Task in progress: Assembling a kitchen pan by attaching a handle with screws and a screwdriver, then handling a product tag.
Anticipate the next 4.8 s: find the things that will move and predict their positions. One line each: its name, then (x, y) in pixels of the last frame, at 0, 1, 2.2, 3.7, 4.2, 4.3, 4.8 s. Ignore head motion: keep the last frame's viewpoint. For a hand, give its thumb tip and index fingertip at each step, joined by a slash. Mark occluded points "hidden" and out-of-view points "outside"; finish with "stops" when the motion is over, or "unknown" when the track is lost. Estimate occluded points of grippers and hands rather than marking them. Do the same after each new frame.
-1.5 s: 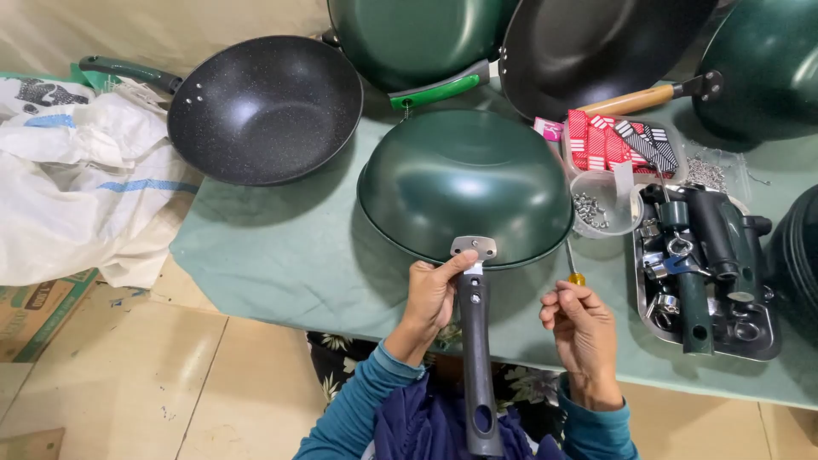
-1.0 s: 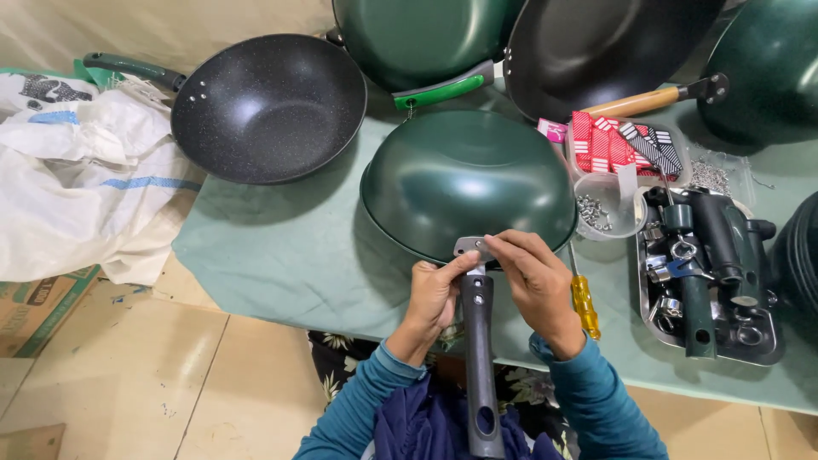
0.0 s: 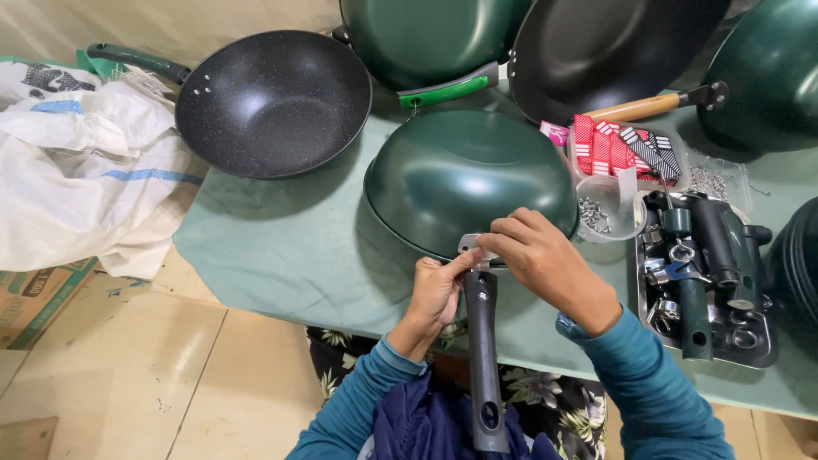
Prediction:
right hand: (489, 237)/(483, 244) (488, 242)/(481, 246) (517, 240)/(506, 256) (483, 242)/(481, 246) (491, 236)/(485, 250) (487, 239)/(486, 253) (483, 245)/(483, 254)

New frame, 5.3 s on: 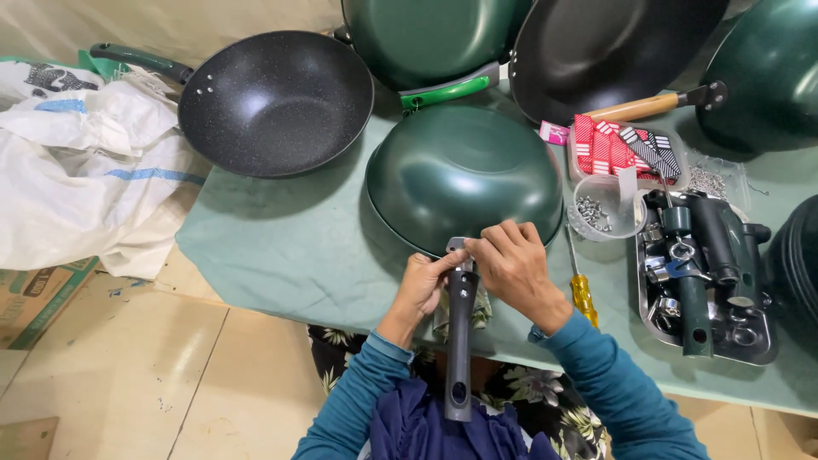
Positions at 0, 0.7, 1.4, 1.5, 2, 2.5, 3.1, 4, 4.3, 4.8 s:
left hand: (470, 252)/(464, 247) (445, 256)/(434, 251) (511, 220)/(515, 205) (552, 210)/(561, 202) (587, 205)/(585, 211) (577, 206)/(574, 205) (576, 209)/(577, 202) (623, 194)/(623, 193) (614, 199)/(615, 189) (587, 199)/(599, 196)
right hand: (469, 241)/(477, 252) (457, 244)/(466, 255) (600, 212)/(595, 207) (614, 207)/(606, 204) (596, 222)/(588, 216) (581, 219)/(589, 219) (596, 204)/(595, 204) (635, 199)/(630, 193) (627, 198)/(630, 189) (601, 211)/(594, 209)

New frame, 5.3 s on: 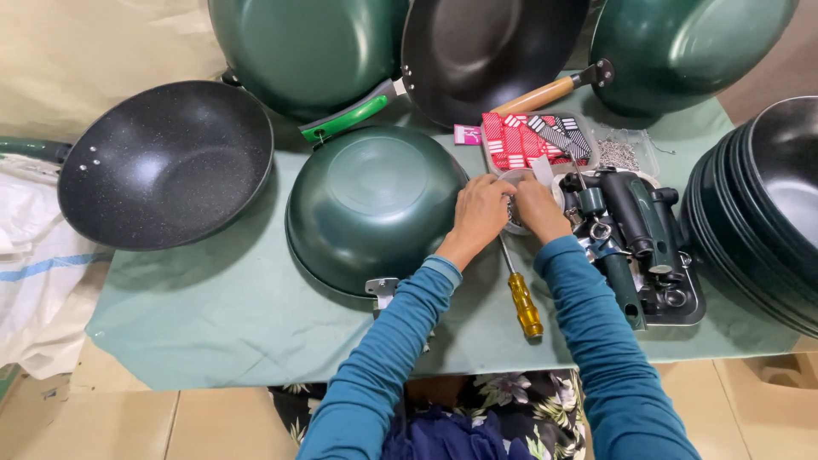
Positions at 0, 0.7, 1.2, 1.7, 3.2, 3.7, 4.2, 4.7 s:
small silver screw: hidden (430, 302) (421, 322) (415, 317) hidden hidden hidden hidden
left hand: (507, 199)/(514, 192) (410, 293)/(418, 287) (370, 304)/(369, 306) (383, 299)/(372, 292) (397, 279)/(379, 262) stops
right hand: (518, 197)/(521, 187) (432, 304)/(434, 299) (424, 326)/(426, 320) (420, 322)/(423, 317) (414, 281)/(395, 273) (427, 294)/(438, 275) (410, 275)/(412, 251) (409, 282)/(408, 258)

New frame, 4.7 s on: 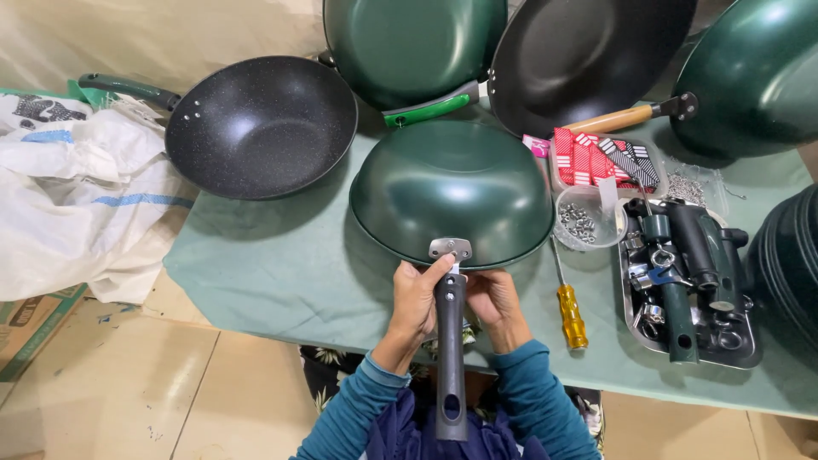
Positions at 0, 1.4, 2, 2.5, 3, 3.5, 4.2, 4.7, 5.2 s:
left hand: (460, 258)/(442, 239) (458, 264)/(454, 268) (462, 262)/(459, 284) (459, 262)/(456, 285) (460, 265)/(457, 285) stops
right hand: (466, 266)/(467, 244) (482, 268)/(485, 266) (486, 283)/(488, 252) (514, 270)/(543, 254) (463, 261)/(461, 253) (471, 265)/(471, 260) (472, 263)/(475, 260) (472, 263)/(471, 260) (467, 267)/(480, 265)

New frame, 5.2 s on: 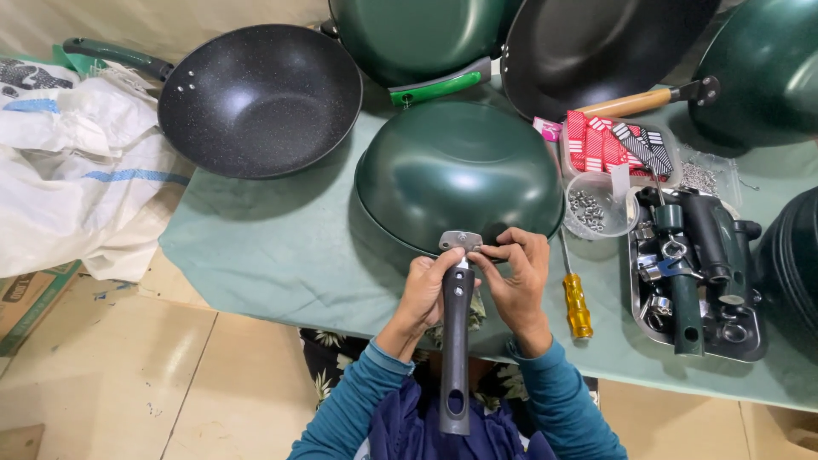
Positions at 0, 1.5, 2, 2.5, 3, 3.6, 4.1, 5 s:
left hand: (466, 250)/(465, 272) (461, 254)/(463, 275) (461, 252)/(463, 276) (460, 250)/(461, 274) (462, 251)/(461, 275) (463, 254)/(458, 276) (442, 266)/(437, 273) (578, 209)/(587, 208)
right hand: (470, 251)/(484, 249) (513, 260)/(480, 258) (506, 261)/(475, 266) (503, 259)/(475, 260) (478, 250)/(471, 246) (469, 253)/(469, 257) (457, 261)/(460, 264) (599, 214)/(596, 210)

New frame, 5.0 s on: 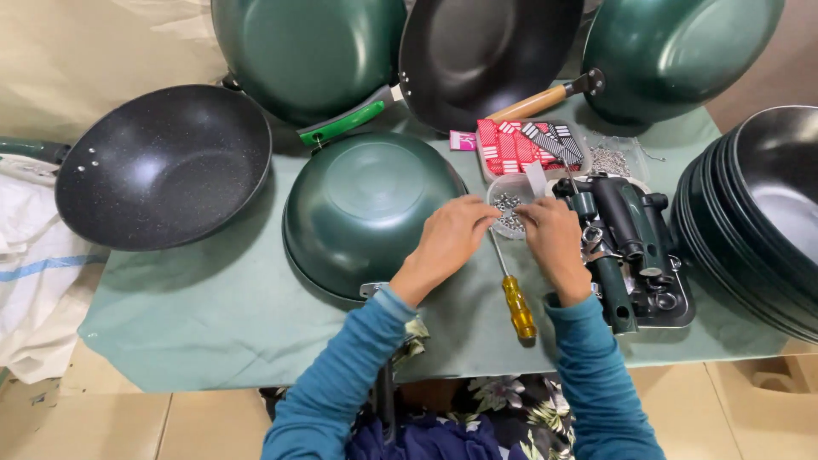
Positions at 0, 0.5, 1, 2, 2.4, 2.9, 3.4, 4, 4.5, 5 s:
small silver screw: hidden hidden hidden hidden hidden (422, 244) (406, 293) (443, 302) hidden hidden
left hand: (491, 218)/(500, 215) (499, 193)/(497, 195) (497, 193)/(495, 197) (499, 192)/(496, 193) (504, 188)/(498, 186) (423, 250)/(422, 250) (382, 293)/(389, 302) (385, 288)/(387, 301) (412, 273)/(404, 293) (406, 272)/(400, 295)
right hand: (521, 216)/(518, 212) (512, 205)/(513, 205) (511, 201)/(514, 204) (507, 204)/(507, 203) (515, 193)/(509, 184) (431, 252)/(424, 241) (411, 296)/(409, 289) (447, 304)/(448, 311) (424, 290)/(444, 299) (408, 287)/(430, 289)

